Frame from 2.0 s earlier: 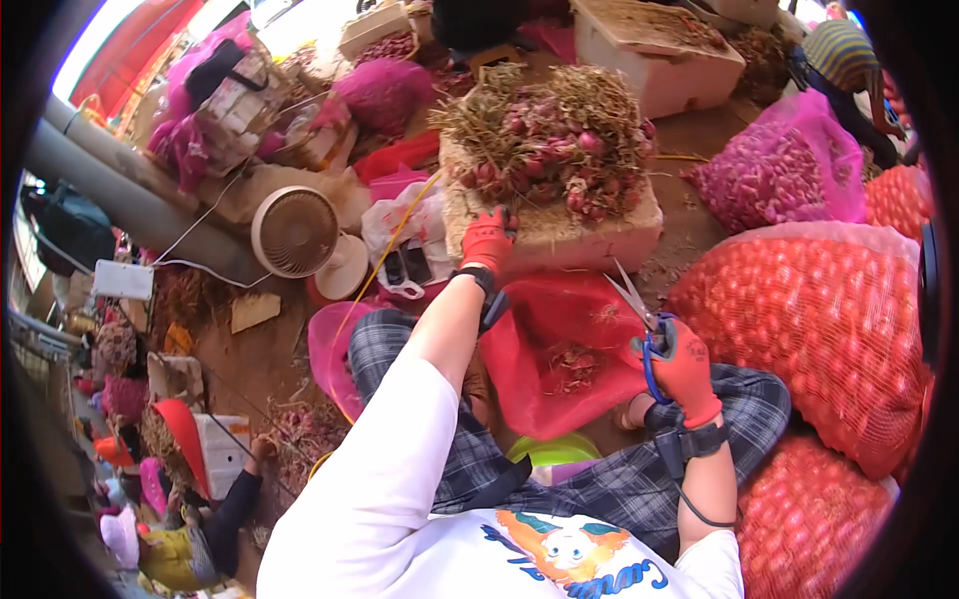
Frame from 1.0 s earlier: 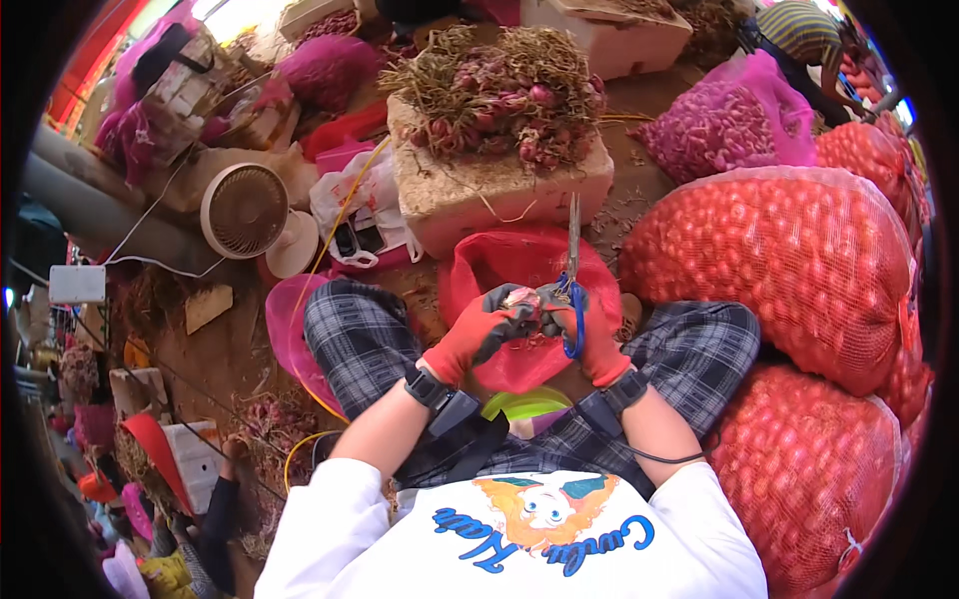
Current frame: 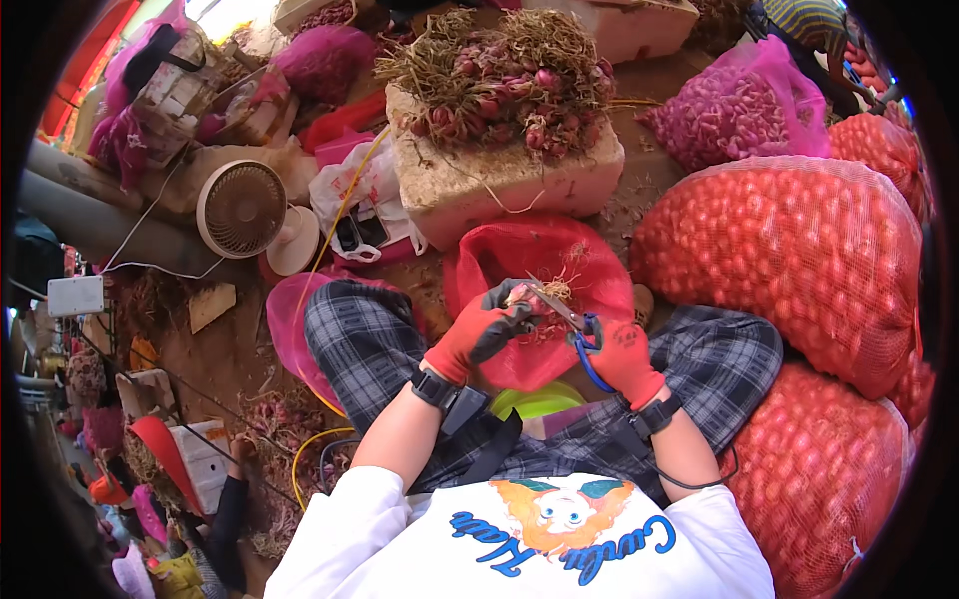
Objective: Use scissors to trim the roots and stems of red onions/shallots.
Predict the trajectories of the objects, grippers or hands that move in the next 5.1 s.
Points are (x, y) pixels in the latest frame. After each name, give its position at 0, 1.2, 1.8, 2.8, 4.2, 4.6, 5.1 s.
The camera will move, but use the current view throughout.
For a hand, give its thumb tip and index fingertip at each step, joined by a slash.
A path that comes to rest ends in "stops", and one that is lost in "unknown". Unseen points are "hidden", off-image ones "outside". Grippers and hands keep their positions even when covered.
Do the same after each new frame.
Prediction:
blue-handled scissors: (574, 322) (602, 297) (595, 301) (599, 307) (594, 295) (582, 288) (594, 297)
red shallot: (527, 298) (580, 319) (576, 324) (582, 331) (576, 313) (564, 310) (574, 311)
left hand: (519, 296)/(536, 287) (209, 233)/(182, 221) (223, 231)/(201, 220) (226, 248)/(197, 226) (261, 253)/(262, 254) (386, 246)/(394, 219) (304, 250)/(321, 239)
right hand: (571, 341)/(590, 326) (585, 312)/(581, 317) (582, 316)/(582, 323) (584, 321)/(585, 327) (583, 308)/(582, 312) (570, 307)/(565, 307) (583, 315)/(582, 311)

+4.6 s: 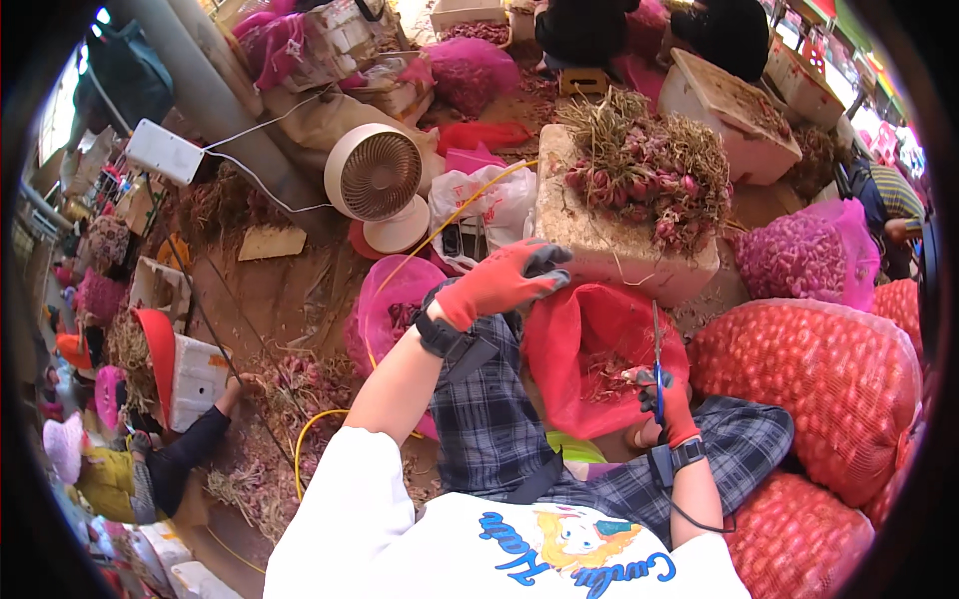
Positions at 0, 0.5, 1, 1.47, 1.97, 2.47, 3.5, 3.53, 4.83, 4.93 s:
red shallot: (637, 377) (643, 381) (643, 373) (625, 375) (645, 365) (628, 371) (633, 375) (635, 374) (625, 357) (628, 363)
left hand: (547, 270)/(555, 250) (465, 239)/(478, 237) (638, 366)/(643, 360) (622, 370)/(614, 377) (628, 353)/(630, 351) (627, 356)/(629, 361) (630, 389)/(636, 376) (630, 390)/(636, 378) (623, 369)/(630, 356) (626, 364)/(630, 353)
right hand: (644, 376)/(637, 376) (651, 387)/(648, 383) (639, 387)/(637, 371) (633, 384)/(630, 374) (660, 365)/(647, 367) (648, 368)/(646, 360) (643, 376)/(643, 371) (643, 375)/(644, 371) (647, 366)/(646, 366) (637, 374)/(637, 372)

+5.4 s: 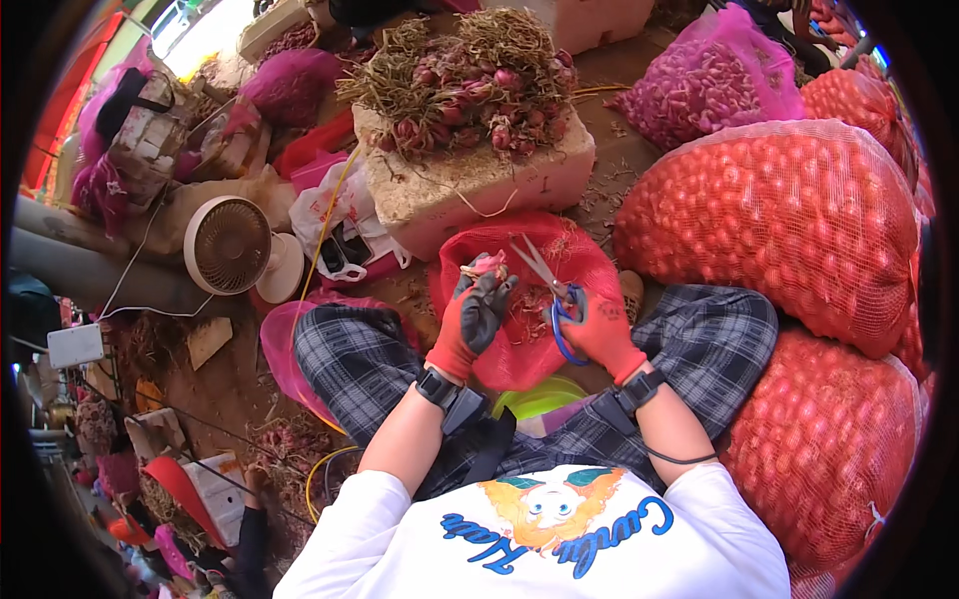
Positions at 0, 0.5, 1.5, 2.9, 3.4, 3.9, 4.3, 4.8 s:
blue-handled scissors: (559, 295) (552, 306) (542, 296) (581, 266) (555, 287) (543, 292) (580, 267) (558, 279)
red shallot: (485, 265) (488, 268) (523, 312) (521, 285) (518, 296) (530, 308) (523, 302) (527, 296)
left hand: (486, 279)/(486, 261) (499, 282)/(496, 266) (526, 326)/(527, 319) (515, 299)/(513, 265) (517, 299)/(526, 276) (532, 327)/(538, 311) (515, 297)/(532, 295) (515, 293)/(530, 289)
right hand: (550, 319)/(570, 301) (554, 327)/(576, 312) (539, 321)/(543, 306) (562, 278)/(560, 274) (537, 305)/(536, 297) (535, 312)/(537, 293) (563, 279)/(559, 274) (540, 303)/(548, 293)

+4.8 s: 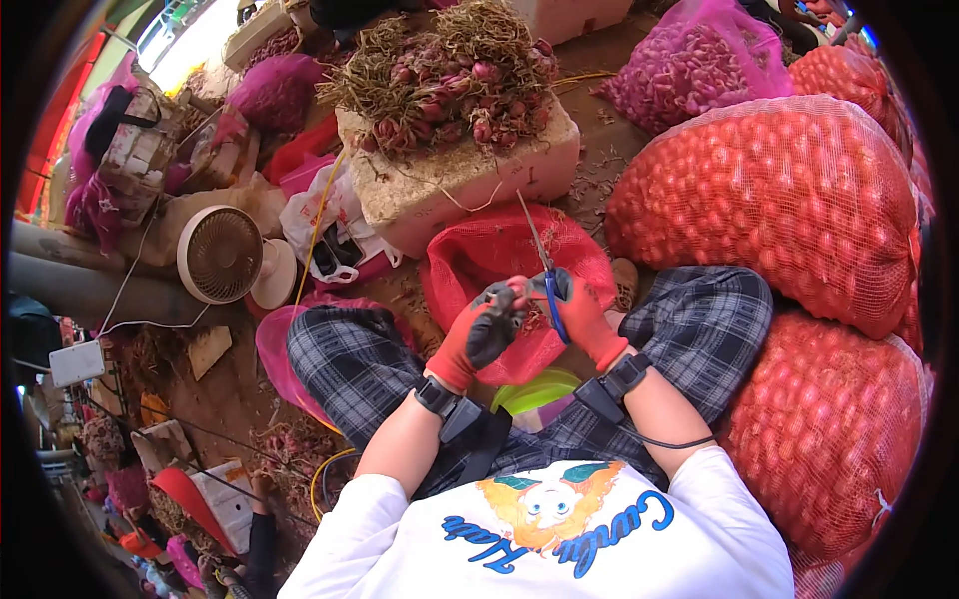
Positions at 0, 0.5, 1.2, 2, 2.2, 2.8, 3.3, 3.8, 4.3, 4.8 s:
blue-handled scissors: (547, 270) (529, 293) (538, 293) (537, 300) (538, 304) (565, 286) (594, 230) (592, 228) (552, 233) (541, 275)
red shallot: (515, 289) (472, 264) (467, 261) (478, 263) (480, 264) hidden hidden hidden hidden hidden
red shallot: hidden hidden hidden hidden hidden hidden hidden (444, 138) (497, 255) (531, 300)
left hand: (503, 286)/(518, 281) (449, 268)/(463, 256) (458, 263)/(459, 250) (477, 270)/(472, 252) (467, 269)/(464, 249) (312, 376)/(309, 365) (334, 219)/(340, 204) (453, 136)/(445, 138) (494, 256)/(503, 249) (528, 314)/(527, 301)
right hand: (529, 295)/(537, 285) (527, 314)/(554, 292) (534, 316)/(555, 298) (534, 320)/(554, 306) (532, 322)/(544, 316) (568, 303)/(583, 290) (583, 262)/(603, 244) (588, 258)/(606, 235) (543, 257)/(534, 254) (534, 298)/(534, 292)

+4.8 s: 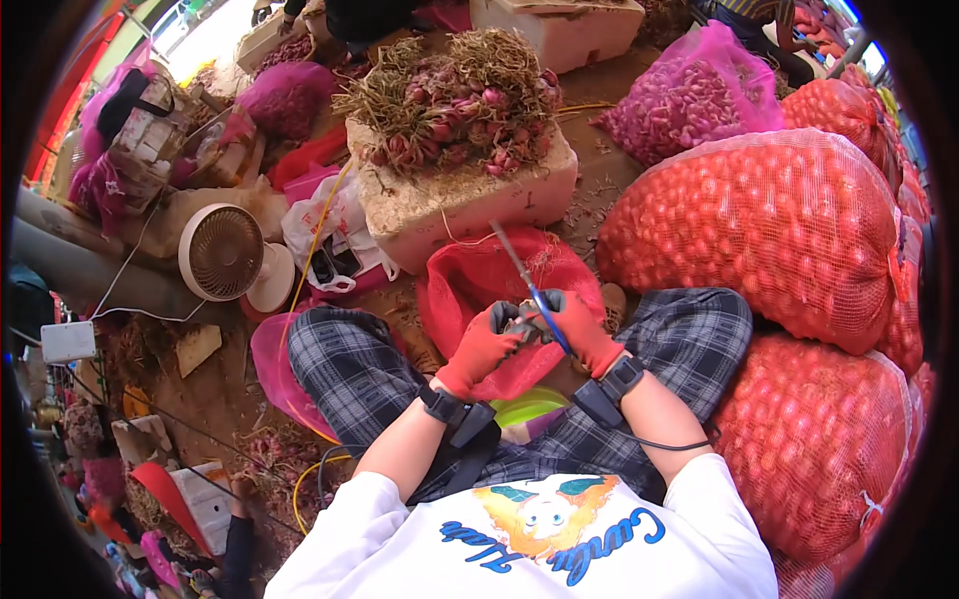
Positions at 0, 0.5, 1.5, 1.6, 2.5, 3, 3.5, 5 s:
blue-handled scissors: (535, 294) (567, 279) (547, 306) (546, 305) (554, 299) (550, 282) (555, 278) (527, 290)
red shallot: (524, 317) (510, 311) (484, 293) (484, 293) (492, 299) (520, 314) (516, 310) (509, 312)
left hand: (521, 330)/(521, 318) (509, 322)/(512, 308) (479, 300)/(483, 288) (477, 299)/(483, 291) (474, 295)/(495, 288) (506, 308)/(518, 303) (513, 313)/(528, 302) (509, 313)/(519, 306)
right hand: (527, 315)/(527, 310) (553, 293)/(549, 295) (542, 325)/(550, 320) (542, 324)/(550, 319) (542, 320)/(539, 321) (535, 309)/(531, 308) (541, 297)/(532, 302) (525, 308)/(529, 296)

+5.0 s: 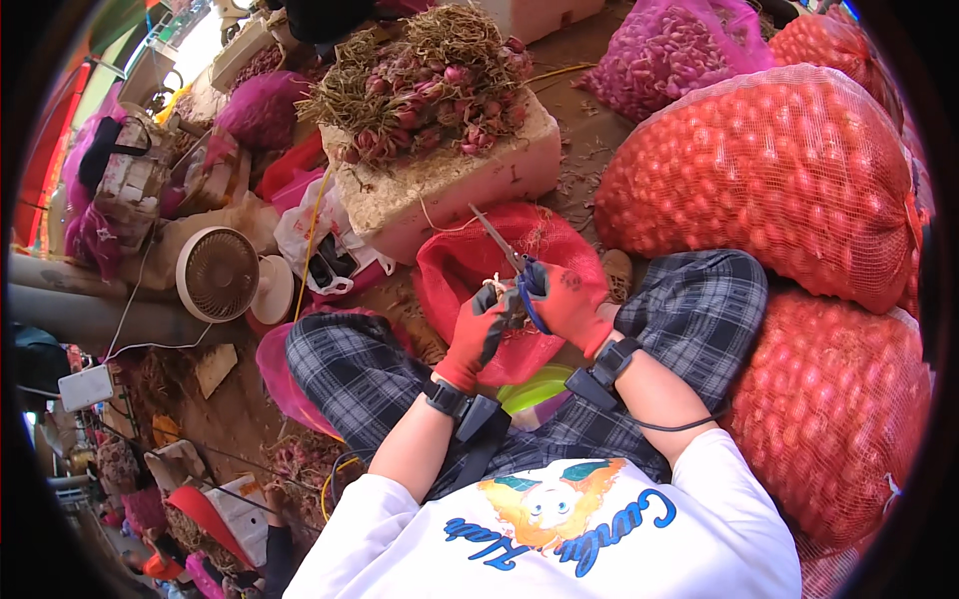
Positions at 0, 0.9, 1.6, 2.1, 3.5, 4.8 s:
blue-handled scissors: (518, 270) (519, 276) (531, 290) (533, 298) (529, 300) (541, 297)
red shallot: (502, 295) (504, 290) (475, 280) stops
left hand: (502, 296)/(512, 287) (487, 281)/(509, 281) (473, 282)/(481, 267) (478, 281)/(485, 265) (486, 283)/(480, 260) (480, 285)/(475, 256)
right hand: (518, 289)/(522, 275) (516, 301)/(521, 268) (535, 310)/(556, 289) (527, 320)/(535, 314) (529, 321)/(549, 309) (532, 318)/(558, 304)

